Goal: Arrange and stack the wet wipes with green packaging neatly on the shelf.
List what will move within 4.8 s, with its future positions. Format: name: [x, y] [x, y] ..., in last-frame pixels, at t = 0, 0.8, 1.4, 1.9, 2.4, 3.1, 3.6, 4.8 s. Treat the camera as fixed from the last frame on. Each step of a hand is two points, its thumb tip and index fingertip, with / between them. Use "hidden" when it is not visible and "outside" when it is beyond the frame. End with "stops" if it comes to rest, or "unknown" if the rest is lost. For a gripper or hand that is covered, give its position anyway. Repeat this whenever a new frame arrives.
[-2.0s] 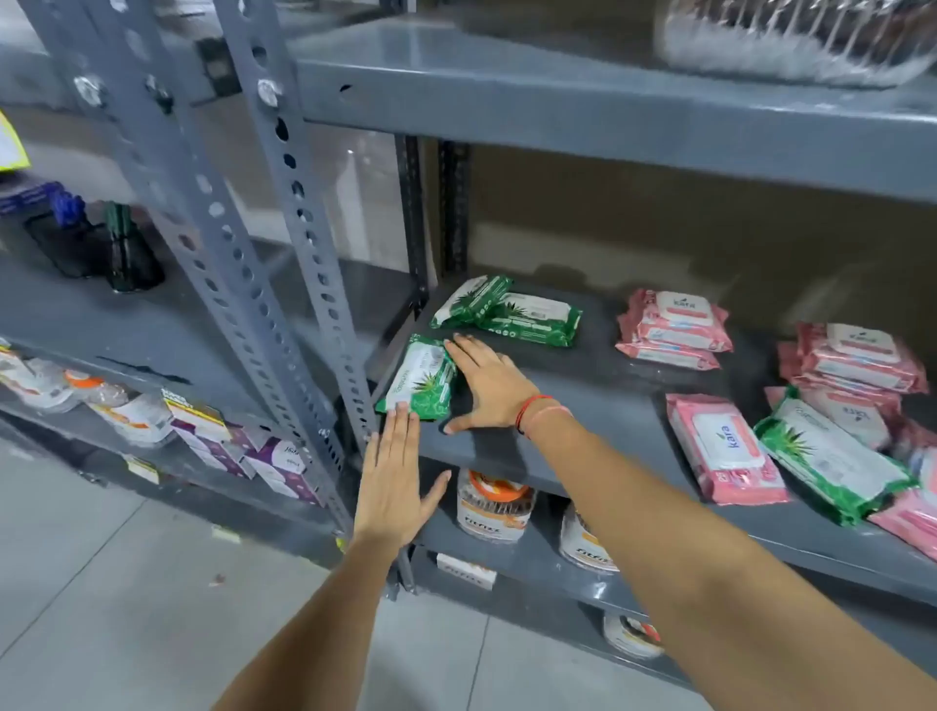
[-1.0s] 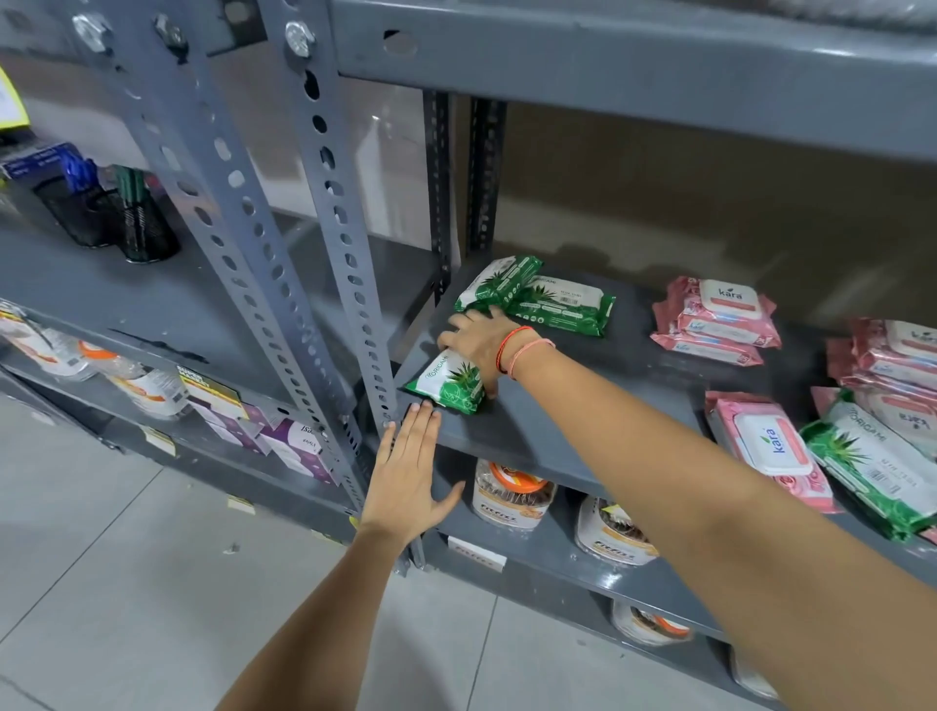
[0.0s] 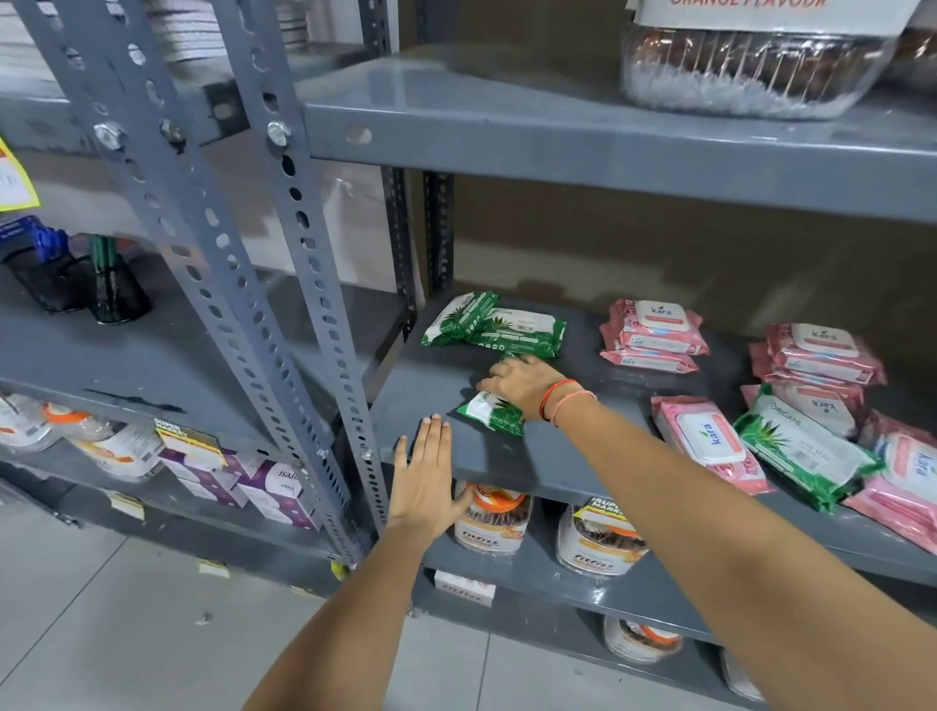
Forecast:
green wet wipes pack: [807, 447] [807, 447] [807, 447] [807, 447] [807, 447] [780, 429] [744, 379] [485, 384]
right hand: [528, 400]/[478, 378] [478, 432]/[492, 382] [472, 420]/[496, 382] [474, 419]/[501, 373] [627, 401]/[650, 385] [777, 471]/[806, 415] [724, 412]/[780, 374] [482, 397]/[516, 373]

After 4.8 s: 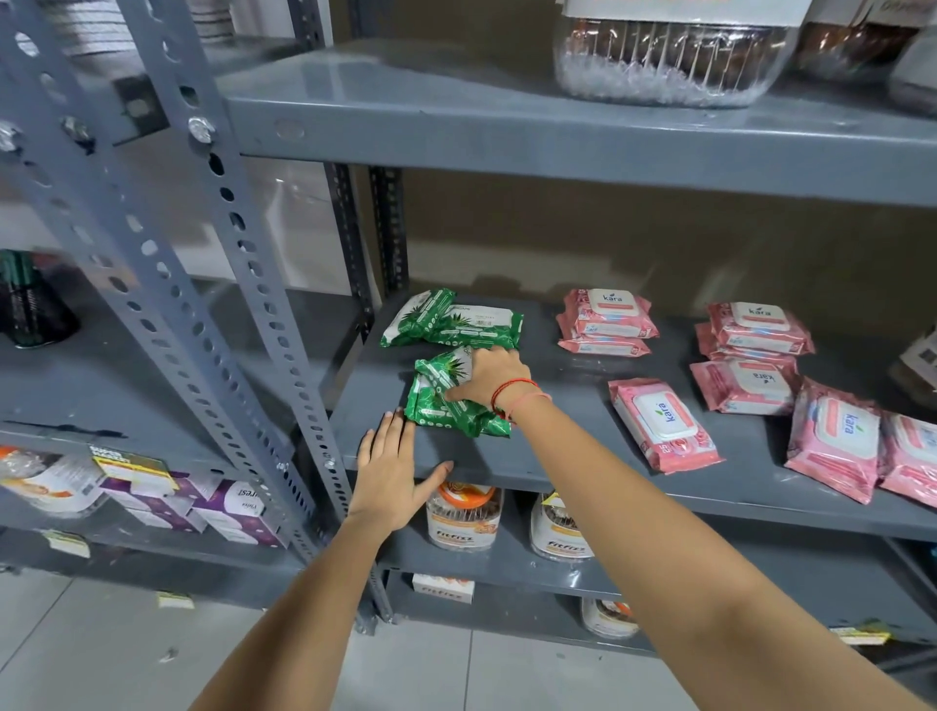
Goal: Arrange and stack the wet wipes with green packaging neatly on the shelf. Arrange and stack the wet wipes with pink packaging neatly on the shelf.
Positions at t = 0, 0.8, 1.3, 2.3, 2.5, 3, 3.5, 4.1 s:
pink wet wipes pack: [663, 424] [663, 424] [663, 424] [620, 411] [638, 418] [632, 421] [627, 422] [634, 425]
left hand: [449, 460]/[406, 419] [448, 459]/[405, 421] [446, 467]/[395, 419] [584, 494]/[554, 430] [578, 485]/[556, 426] [584, 478]/[562, 426] stops
right hand: [445, 394]/[477, 368] [445, 404]/[439, 354] [455, 401]/[469, 346] [588, 426]/[638, 387] [631, 427]/[625, 375] [611, 445]/[608, 387] [612, 446]/[610, 388] [594, 430]/[624, 390]

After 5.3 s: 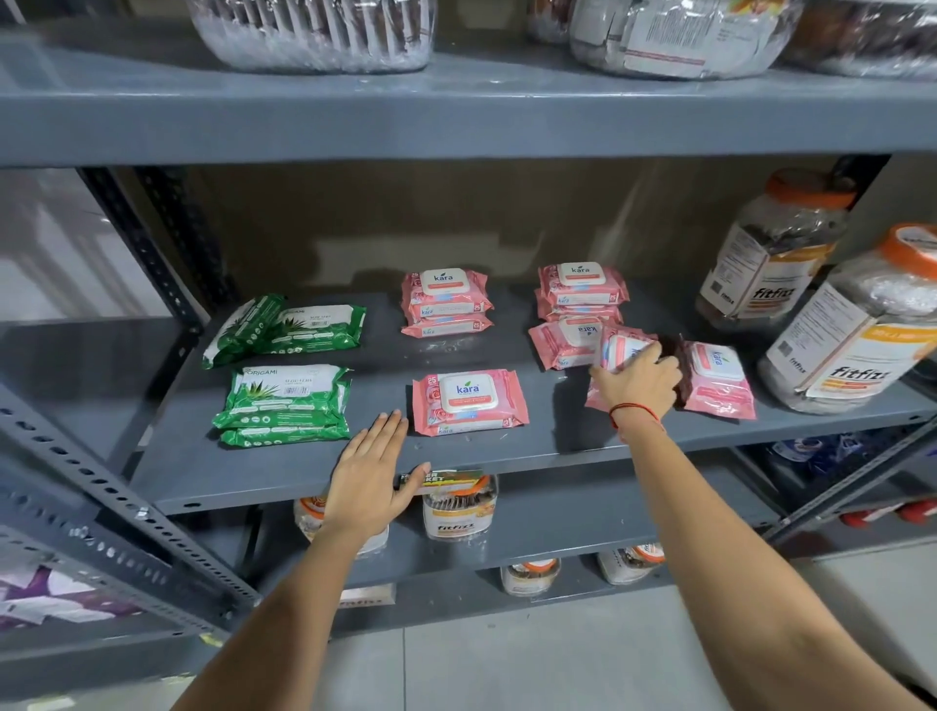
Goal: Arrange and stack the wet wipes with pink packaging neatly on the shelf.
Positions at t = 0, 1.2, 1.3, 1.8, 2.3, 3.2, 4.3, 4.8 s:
pair of pink wet wipes packs: [621, 361] [465, 375] [466, 378] [462, 381] [469, 377] stops
pink wet wipes pack: [571, 342] [571, 342] [571, 342] [571, 342] [571, 342] [581, 339] [638, 392] [631, 386]
left hand: [428, 458]/[400, 421] [427, 462]/[400, 421] [427, 461]/[400, 420] [426, 460]/[400, 422] [509, 473]/[490, 422] [570, 452]/[567, 415] stops
right hand: [594, 361]/[655, 347] [471, 400]/[465, 354] [475, 402]/[455, 344] [475, 410]/[447, 344] [516, 365]/[528, 309] [586, 365]/[577, 318] [595, 348]/[643, 369] [606, 407]/[600, 358]

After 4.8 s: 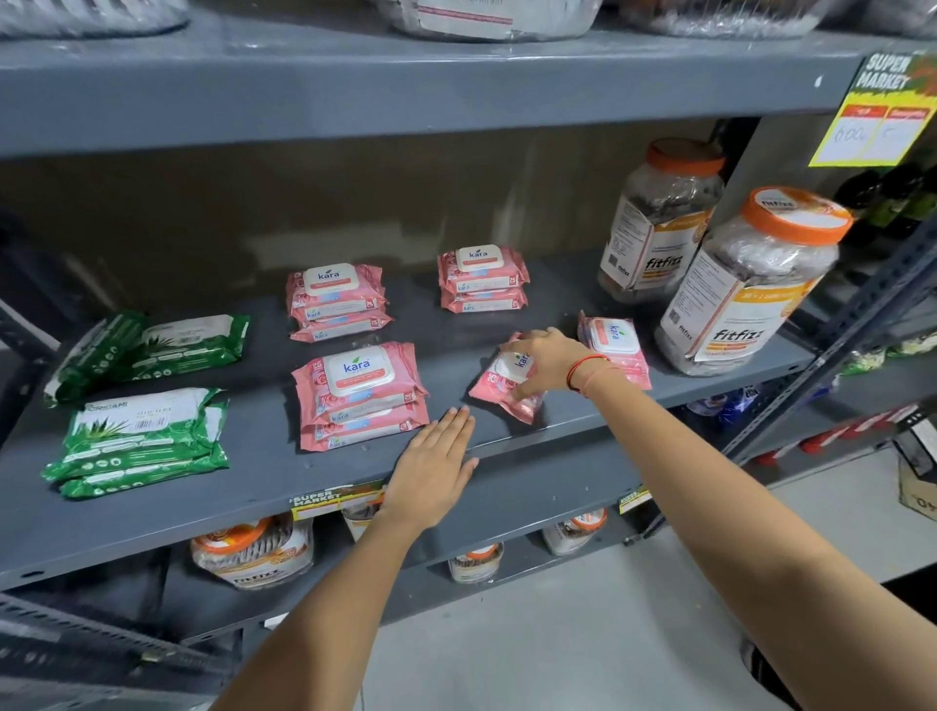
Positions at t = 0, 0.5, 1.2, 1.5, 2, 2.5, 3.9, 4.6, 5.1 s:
pink wet wipes pack: [616, 347] [616, 347] [606, 348] [596, 331] [524, 342] [520, 347] [513, 353] [523, 349] [535, 343]
left hand: [476, 452]/[469, 409] [478, 456]/[471, 412] [481, 459]/[471, 414] [482, 459]/[471, 412] [483, 458]/[471, 411] [484, 459]/[471, 413] [511, 406]/[483, 344] [506, 407]/[488, 349] [359, 468]/[358, 441]
right hand: [509, 395]/[502, 345] [488, 375]/[519, 342] [578, 342]/[636, 336] [573, 322]/[611, 325] [503, 350]/[553, 325] [517, 368]/[531, 333] [538, 396]/[527, 315] [541, 390]/[543, 308] [394, 425]/[396, 338]

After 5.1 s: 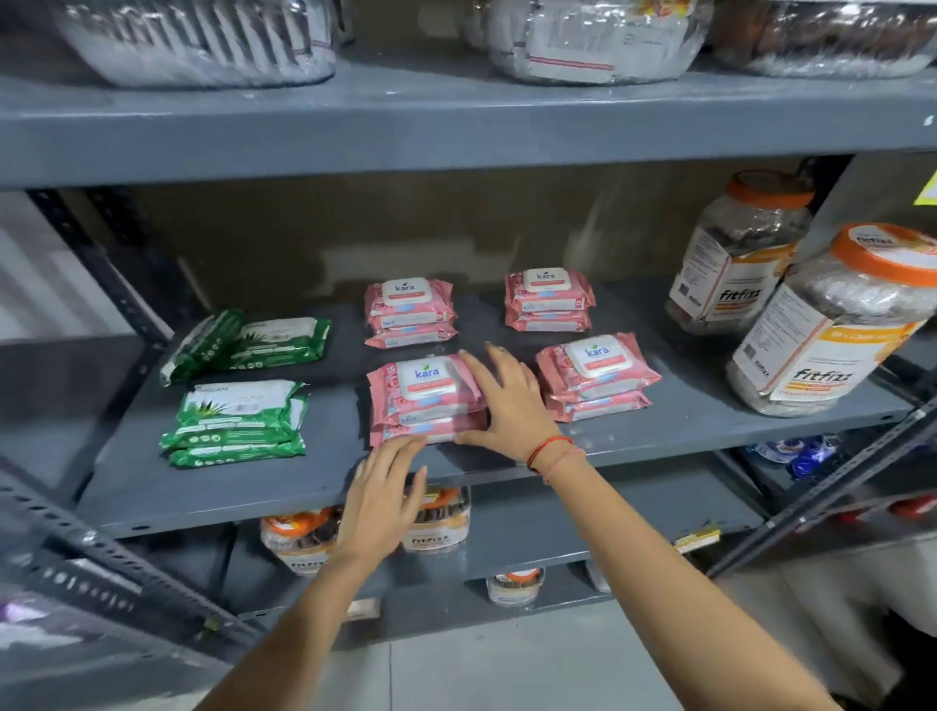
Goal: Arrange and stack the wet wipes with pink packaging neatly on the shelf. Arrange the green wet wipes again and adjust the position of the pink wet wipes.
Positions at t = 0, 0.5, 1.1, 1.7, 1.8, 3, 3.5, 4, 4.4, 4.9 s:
green wet wipes pack: [202, 346] [202, 346] [202, 346] [202, 346] [202, 346] [202, 346] [202, 346] [202, 336] [190, 340] [246, 326]
left hand: [422, 469]/[422, 443] [384, 449]/[376, 402] [375, 462]/[351, 413] [349, 497]/[337, 446] [335, 500]/[324, 448] [236, 527]/[210, 490] [170, 408]/[152, 381] [173, 348]/[155, 372] [179, 356]/[162, 370] [221, 329]/[199, 326]
right hand: [456, 432]/[465, 350] [412, 436]/[426, 364] [408, 437]/[425, 368] [403, 439]/[425, 369] [394, 439]/[418, 368] [235, 454]/[214, 388] [210, 342]/[243, 313] [195, 320]/[238, 320] [213, 329]/[230, 330] [277, 322]/[296, 327]

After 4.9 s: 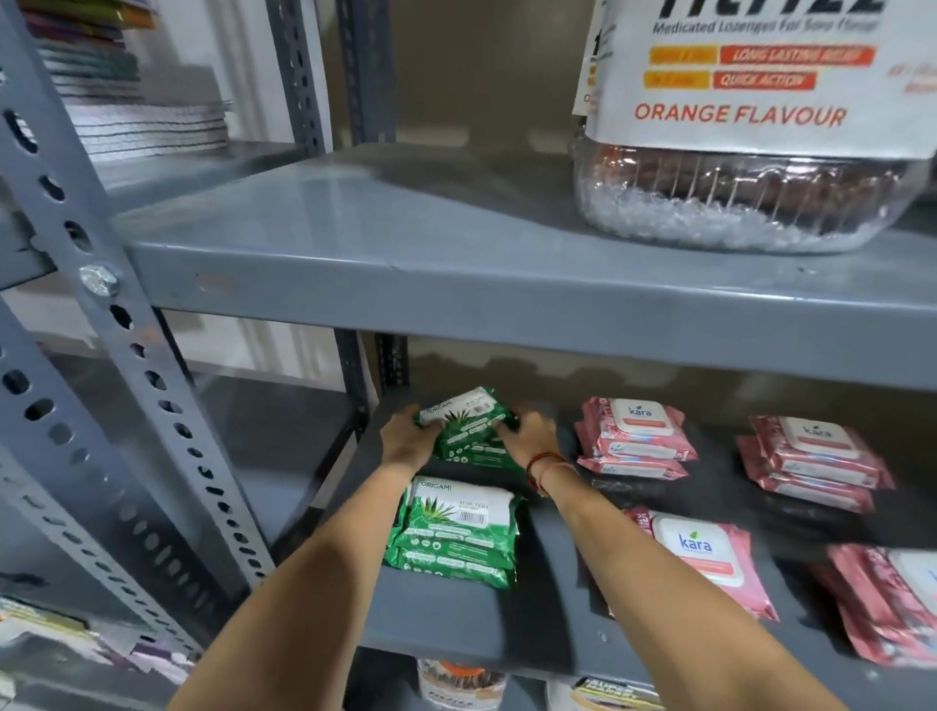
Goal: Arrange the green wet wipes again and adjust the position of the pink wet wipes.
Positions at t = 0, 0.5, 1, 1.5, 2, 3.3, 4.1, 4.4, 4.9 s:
green wet wipes pack: [464, 416] [463, 417] [468, 419] [466, 424] [466, 423] [484, 419] stops
left hand: [443, 417]/[418, 405] [375, 563]/[372, 534] [391, 598]/[384, 570] [389, 602]/[384, 573] [390, 602]/[386, 574] [387, 606]/[373, 560] [584, 680]/[565, 618] [611, 681]/[581, 611] outside/[816, 679]
right hand: [494, 420]/[506, 425] [449, 448]/[446, 403] [447, 440]/[463, 403] [459, 446]/[474, 396] [459, 469]/[464, 391] [416, 572]/[449, 498] [621, 612]/[647, 545] [644, 613]/[672, 539] [891, 658]/[911, 586]

